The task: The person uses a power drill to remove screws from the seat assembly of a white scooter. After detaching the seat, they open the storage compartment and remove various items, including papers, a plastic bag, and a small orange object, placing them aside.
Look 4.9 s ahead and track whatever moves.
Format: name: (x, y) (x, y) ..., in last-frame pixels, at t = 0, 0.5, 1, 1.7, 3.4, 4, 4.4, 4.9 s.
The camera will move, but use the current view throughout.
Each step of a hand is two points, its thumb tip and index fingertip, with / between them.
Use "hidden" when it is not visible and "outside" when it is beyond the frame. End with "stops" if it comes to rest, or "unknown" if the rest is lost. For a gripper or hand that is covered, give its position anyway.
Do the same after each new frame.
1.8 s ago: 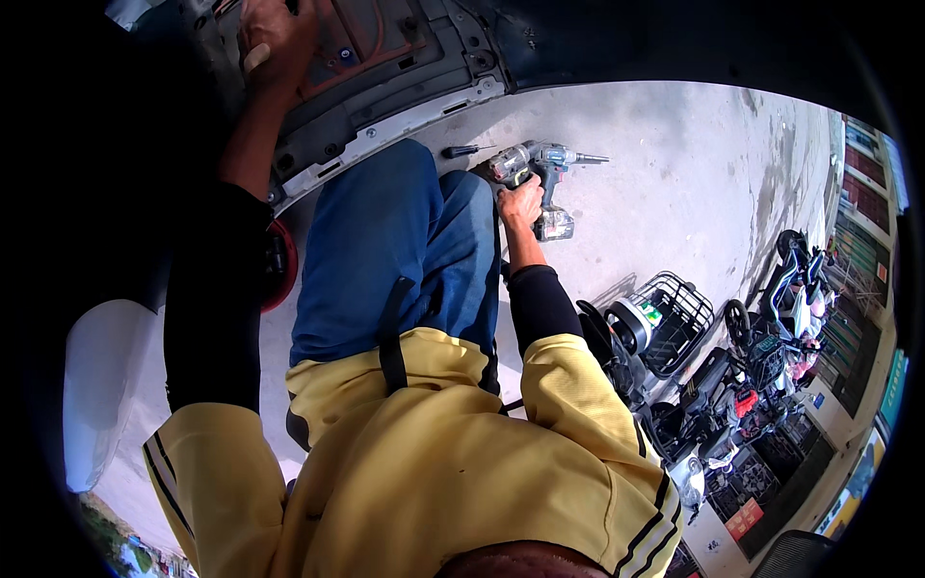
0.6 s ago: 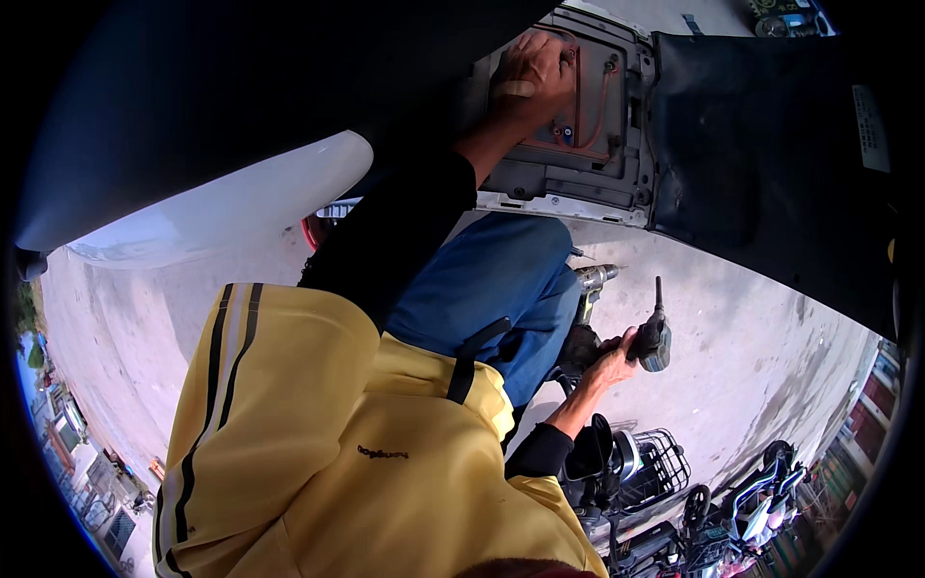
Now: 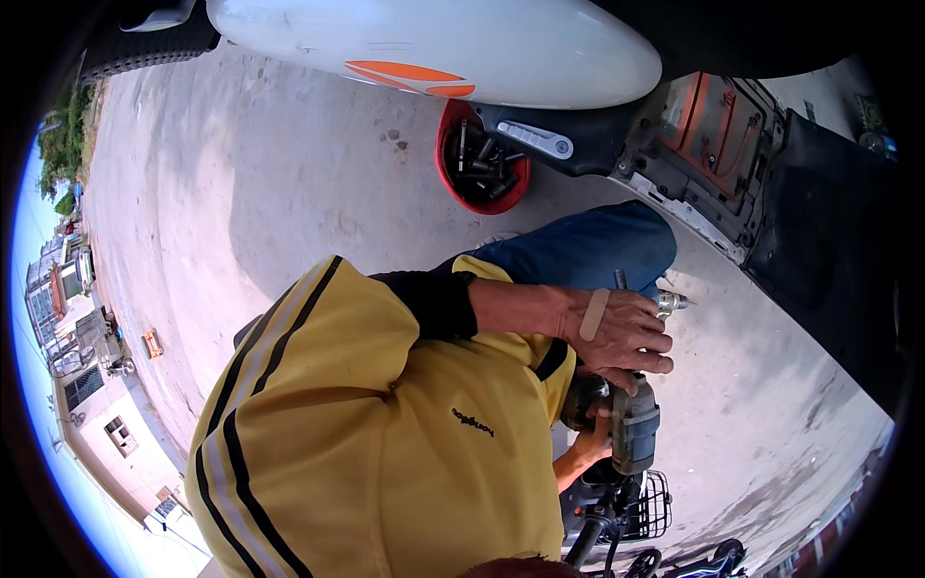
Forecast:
gray cordless impact wrench: (629, 426) (648, 424) (637, 405) (624, 352) (799, 183) (810, 107) stops
long steel socket: (622, 282) (542, 199) (571, 187) hidden hidden hidden hidden hidden
long dark steel socket: hidden hidden hidden (549, 246) (767, 123) hidden hidden hidden
left hand: (620, 394)/(662, 363) (547, 221)/(535, 199) (526, 176)/(528, 157) (534, 235)/(525, 236) (716, 128)/(723, 115) (715, 121)/(720, 113) (711, 121)/(717, 113) (733, 114)/(734, 103)
right hand: (602, 403)/(611, 400) (618, 411)/(628, 395) (613, 389)/(610, 392) (586, 351)/(607, 338) (771, 173)/(771, 184) (783, 132)/(787, 143) (786, 126)/(790, 143) (787, 126)/(793, 148)

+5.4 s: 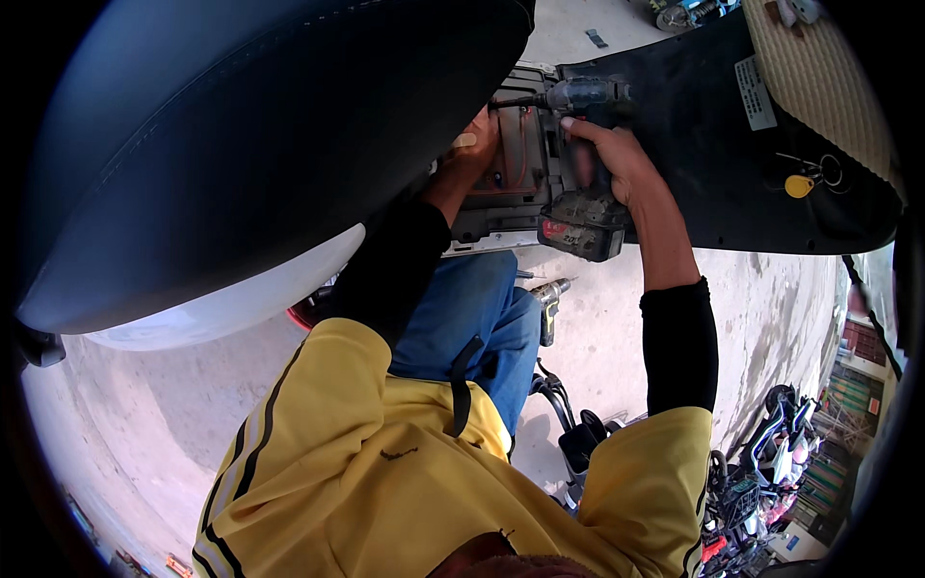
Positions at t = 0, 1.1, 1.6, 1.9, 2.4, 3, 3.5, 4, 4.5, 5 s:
gray cordless impact wrench: (587, 104) (627, 343) (615, 376) (594, 372) (598, 326) (577, 318) stops
long dark steel socket: (517, 101) (584, 250) (601, 295) (592, 305) (617, 304) (603, 312) hidden hidden hidden hidden
short red battery cable: (522, 153) (522, 153) (522, 153) (522, 153) (522, 153) (522, 153) (529, 163) (515, 172) (511, 164) (512, 165)
left hand: (491, 111)/(488, 97) (557, 220)/(561, 224) (592, 202)/(591, 197) (586, 218)/(597, 203) (518, 219)/(525, 191) (498, 197)/(504, 184) (504, 198)/(508, 188) (498, 186)/(496, 176) stops
right hand: (565, 123)/(572, 141) (606, 336)/(596, 328) (590, 359)/(588, 356) (570, 364)/(575, 363) (576, 341)/(592, 331) (563, 338)/(588, 329) (589, 288)/(593, 284) (542, 176)/(553, 168) (559, 186)/(564, 181) (546, 186)/(558, 176)

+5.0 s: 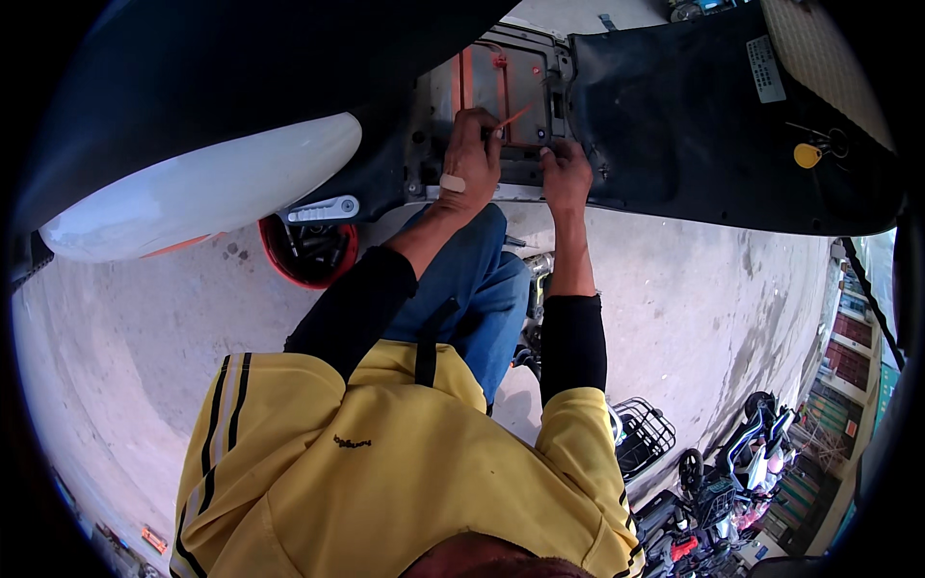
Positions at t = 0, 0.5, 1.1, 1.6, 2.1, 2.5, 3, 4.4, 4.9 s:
short red battery cable: (515, 117) (616, 237) hidden hidden hidden hidden hidden hidden hidden
left hand: (493, 133)/(492, 123) (528, 175)/(530, 165) (527, 169)/(524, 159) (503, 76)/(499, 62) (496, 20)/(484, 19) (497, 49)/(496, 28) (469, 185)/(471, 158) unknown
right hand: (547, 146)/(560, 138) (594, 233)/(588, 222) (566, 217)/(566, 214) (549, 138)/(550, 135) (549, 139)/(548, 137) (549, 141)/(548, 139) (553, 140)/(553, 138) (548, 132)/(552, 131) (556, 178)/(545, 171)

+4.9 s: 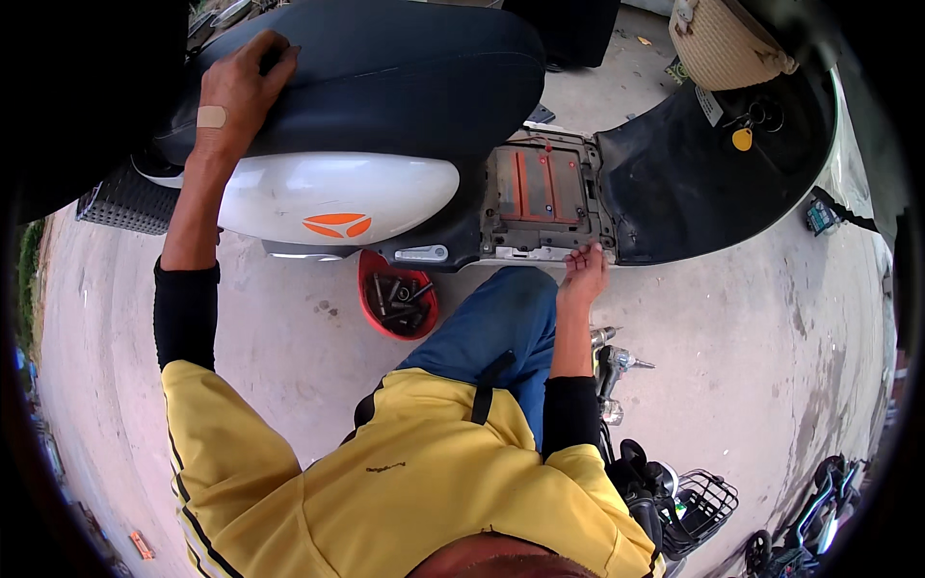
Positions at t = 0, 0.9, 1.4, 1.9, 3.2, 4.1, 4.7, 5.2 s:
black scooter seat: (383, 79) (383, 79) (383, 79) (383, 79) (383, 79) outside hidden hidden
keys with yellow fob: (743, 137) (743, 137) (743, 137) (743, 137) (764, 115) (738, 138) stops
left hand: (296, 53)/(285, 50) (471, 304)/(482, 283) (267, 250)/(248, 222) (190, 188)/(175, 178) (165, 74)/(167, 90) outside (202, 107)/(204, 89) (213, 108)/(212, 91)
right hand: (595, 245)/(586, 241) (572, 298)/(570, 298) (581, 285)/(575, 287) (715, 208)/(722, 204) (762, 108)/(764, 107) (598, 62)/(599, 22) (667, 287)/(678, 278) (615, 382)/(630, 381)

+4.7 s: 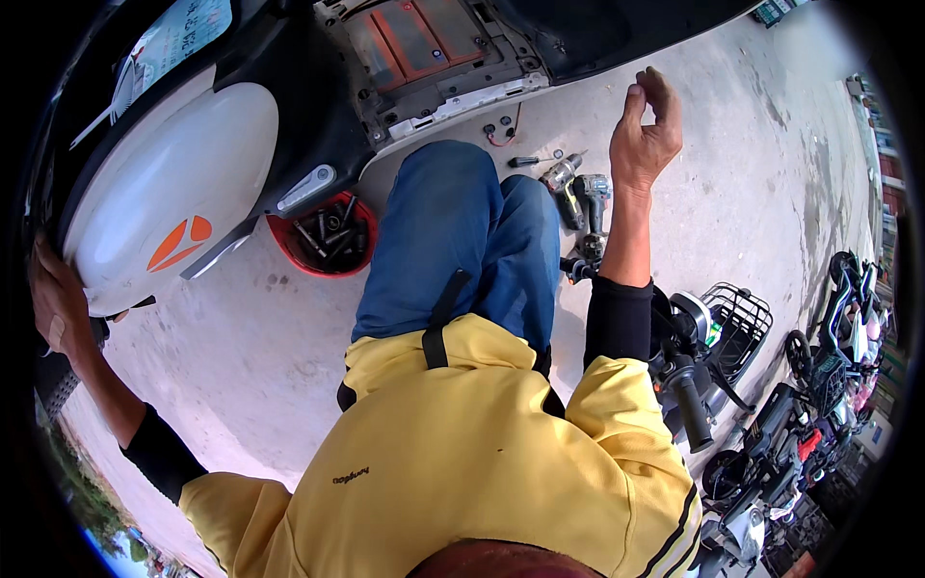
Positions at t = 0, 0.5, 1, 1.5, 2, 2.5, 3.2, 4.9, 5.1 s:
gray cordless impact wrench: (593, 195) (609, 191) (635, 173) (611, 222) (614, 291) (625, 326) (643, 321) (609, 284) (631, 289)
long steel socket: hidden hidden hidden hidden hidden hidden hidden (409, 162) (511, 112)
long dark steel socket: (634, 184) (642, 184) (635, 136) (580, 121) (455, 211) (569, 299) (458, 175) hidden hidden
left hand: (44, 245)/(39, 226) (49, 238)/(43, 222) (57, 240)/(51, 232) (52, 223)/(52, 223) (533, 289)/(545, 259) (543, 267)/(533, 262) (444, 191)/(445, 178) (518, 260)/(524, 219) (141, 115)/(93, 88)
right hand: (627, 95)/(638, 81) (602, 208)/(617, 202) (611, 168)/(622, 171) (577, 213)/(578, 193) (569, 306)/(570, 282) (583, 338)/(586, 311) (608, 322)/(603, 302) (553, 307)/(548, 268) (582, 298)/(534, 256)

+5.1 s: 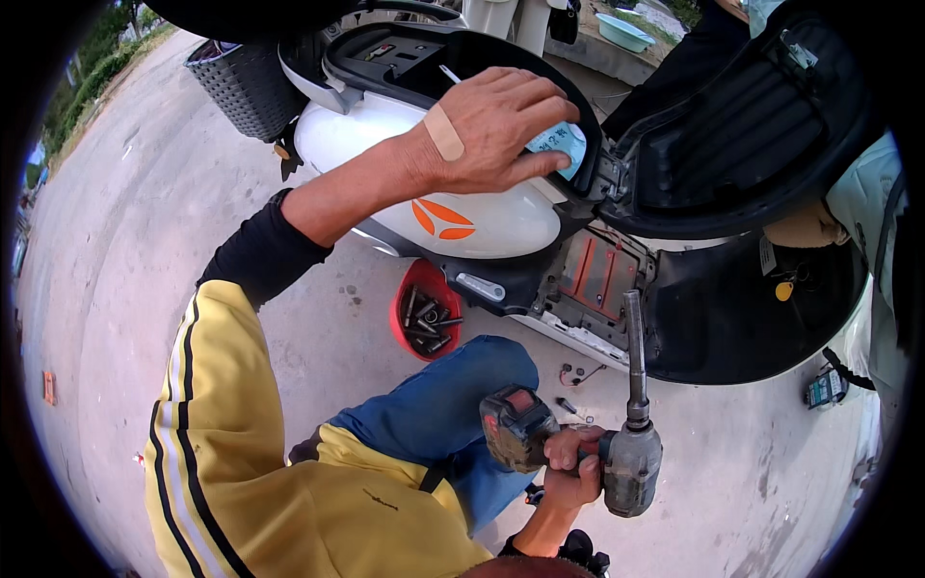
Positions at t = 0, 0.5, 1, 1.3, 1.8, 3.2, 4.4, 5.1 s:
gray cordless impact wrench: (626, 468) (665, 286) (682, 190) (689, 144) (637, 59) (430, 26) (514, 109) (493, 66)
long steel socket: (636, 354) (614, 161) (603, 123) (580, 101) (510, 50) hidden (438, 100) (433, 55)
left hand: (551, 178)/(558, 130) (430, 80)/(410, 102) (432, 98)/(416, 115) (431, 108)/(417, 122) (436, 115)/(422, 127) (373, 107)/(380, 78) (388, 102)/(390, 80) (390, 102)/(391, 93)
right hand: (594, 462)/(583, 428) (625, 292)/(599, 267) (654, 201)/(606, 207) (656, 152)/(606, 171) (582, 53)/(549, 97) (440, 24)/(454, 36) (476, 118)/(482, 126) (454, 64)/(471, 80)

